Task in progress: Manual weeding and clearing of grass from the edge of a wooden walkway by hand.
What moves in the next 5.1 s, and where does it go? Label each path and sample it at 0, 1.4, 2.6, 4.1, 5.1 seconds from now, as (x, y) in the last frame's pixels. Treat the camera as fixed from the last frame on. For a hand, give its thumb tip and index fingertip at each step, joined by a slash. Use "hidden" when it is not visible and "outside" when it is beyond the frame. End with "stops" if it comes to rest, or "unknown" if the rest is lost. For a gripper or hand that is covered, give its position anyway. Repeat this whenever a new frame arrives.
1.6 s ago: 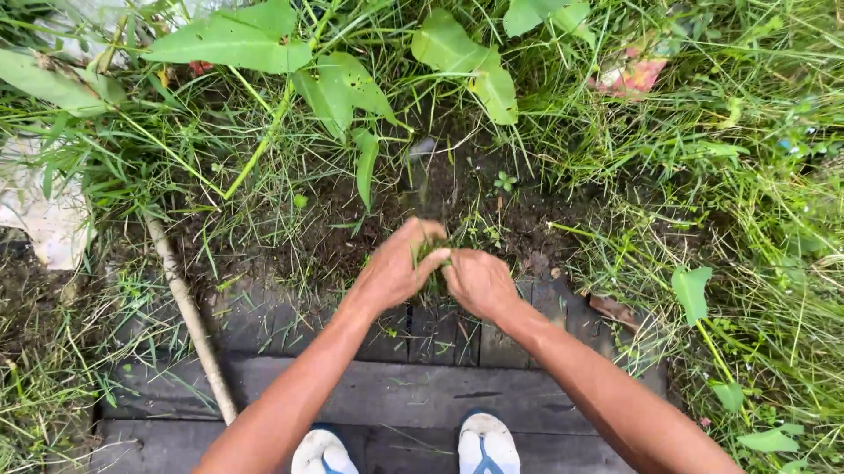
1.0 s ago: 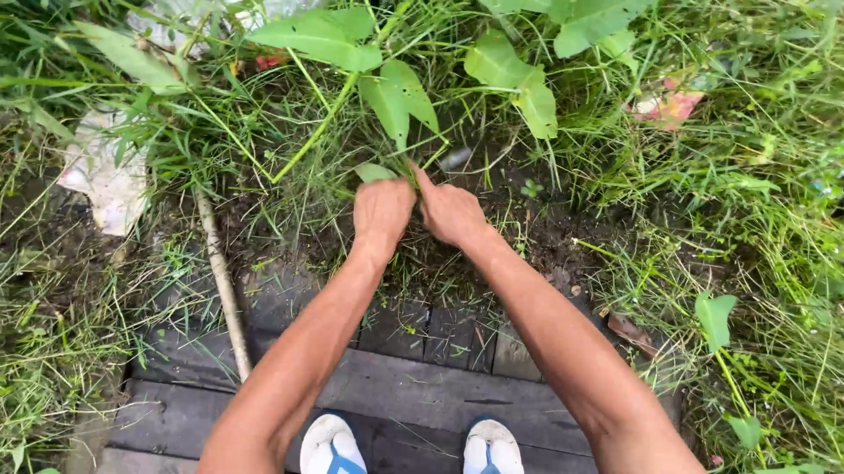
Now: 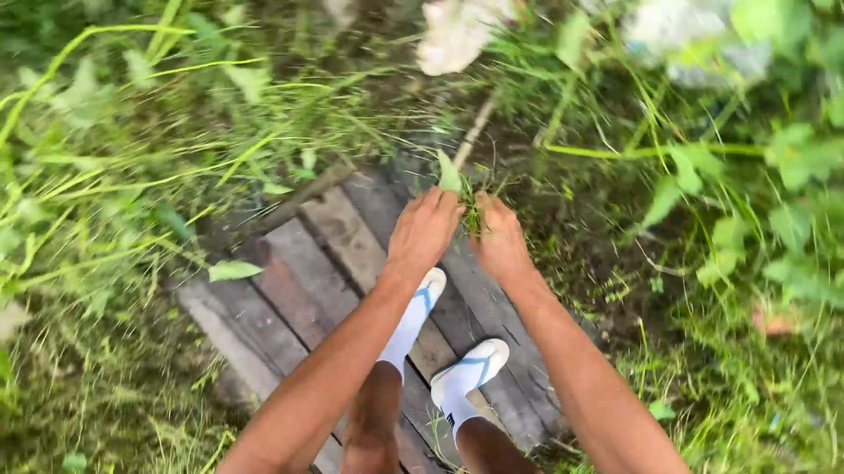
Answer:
left hand: (461, 211)/(449, 211) outside outside (357, 103)/(356, 107) (646, 439)/(630, 421)
right hand: (476, 218)/(474, 200) outside outside (464, 143)/(447, 132) outside

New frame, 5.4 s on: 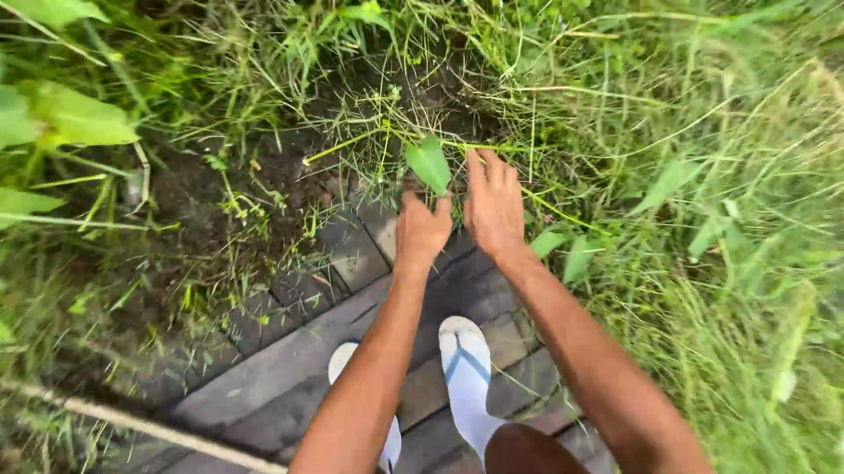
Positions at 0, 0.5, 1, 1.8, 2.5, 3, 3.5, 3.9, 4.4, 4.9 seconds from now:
weed clump with a heart-shaped leaf: (430, 167) (418, 209) (431, 208) (427, 232) (357, 186) (368, 253) outside outside outside outside
left hand: (440, 194)/(407, 197) (428, 227)/(408, 242) (444, 250)/(426, 257) (414, 247)/(400, 237) (360, 210)/(347, 219) (374, 284)/(360, 297) unknown
right hand: (475, 191)/(473, 153) (430, 207)/(440, 218) (431, 224)/(443, 218) (443, 251)/(461, 235) (377, 193)/(384, 198) (393, 261)/(423, 273) outside outside outside outside

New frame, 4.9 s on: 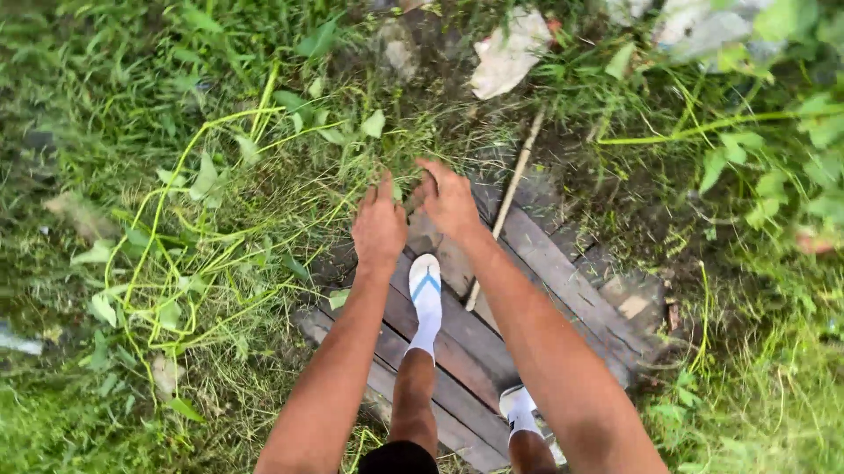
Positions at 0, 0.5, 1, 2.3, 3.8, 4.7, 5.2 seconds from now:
long forked green vine stem: (704, 316) (704, 316) (704, 316) (672, 336) outside (582, 404) outside
left hand: (397, 208)/(391, 180) (688, 352)/(685, 332) (751, 439)/(746, 420) (713, 341)/(711, 331) outside (648, 458)/(660, 447) outside
right hand: (430, 186)/(416, 162) (708, 341)/(728, 322) (770, 464)/(778, 448) (702, 331)/(689, 335) outside (627, 464)/(627, 462) outside

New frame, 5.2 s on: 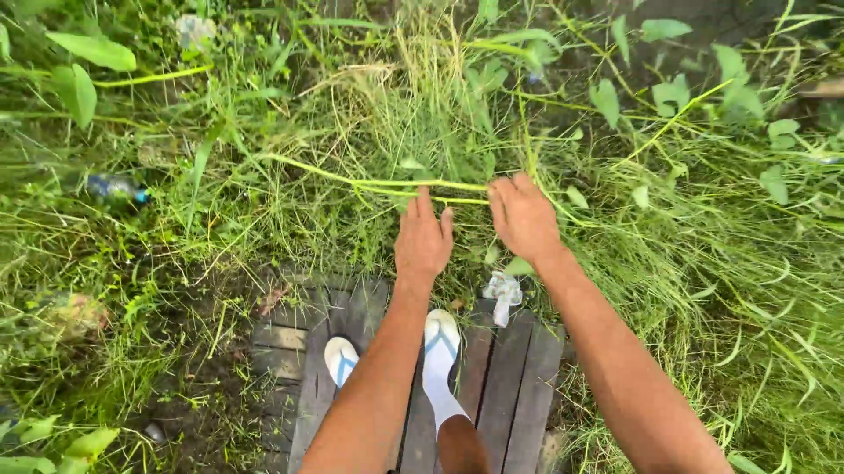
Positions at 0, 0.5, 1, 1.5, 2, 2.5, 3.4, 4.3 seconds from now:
long forked green vine stem: (435, 187) (457, 139) stops
tuft of green grass: hidden hidden (359, 238) (408, 226) (418, 214) hidden hidden hidden
handful of tangled grass: hidden hidden hidden hidden hidden (253, 207) (434, 206) hidden
left hand: (444, 211)/(421, 185) (424, 233)/(411, 213) (337, 253)/(330, 251) (360, 247)/(364, 237) (368, 231)/(373, 224) (274, 241)/(242, 223) (419, 222)/(408, 199) (248, 264)/(235, 240)
right hand: (490, 194)/(491, 188) (466, 228)/(459, 201) (369, 248)/(350, 231) (417, 229)/(420, 238) (414, 231)/(410, 213) (284, 232)/(265, 221) (443, 208)/(454, 193) (259, 238)/(264, 241)

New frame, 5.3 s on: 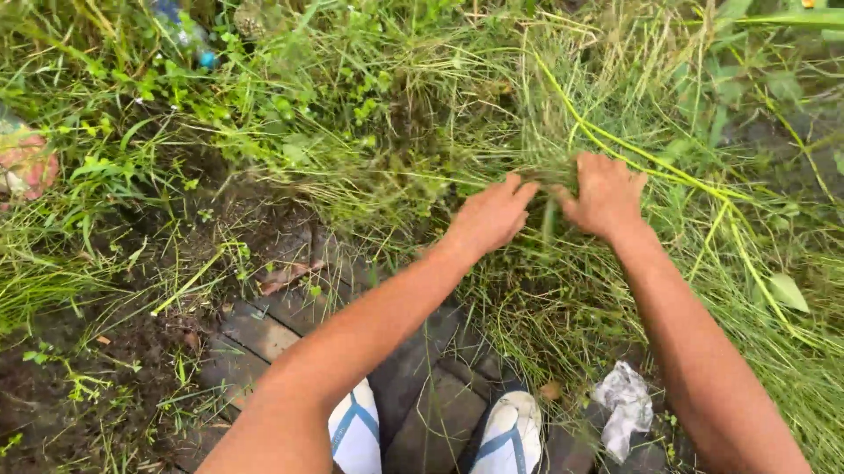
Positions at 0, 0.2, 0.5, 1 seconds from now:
handful of tangled grass: (554, 182) (541, 159) hidden hidden
small clump of grass blades: hidden hidden (376, 170) (452, 214)
left hand: (503, 214)/(517, 199) (459, 195)/(474, 189) (355, 180)/(370, 181) (422, 221)/(430, 188)
right hand: (562, 196)/(571, 170) (522, 185)/(525, 122) (418, 200)/(385, 165) (466, 226)/(467, 227)

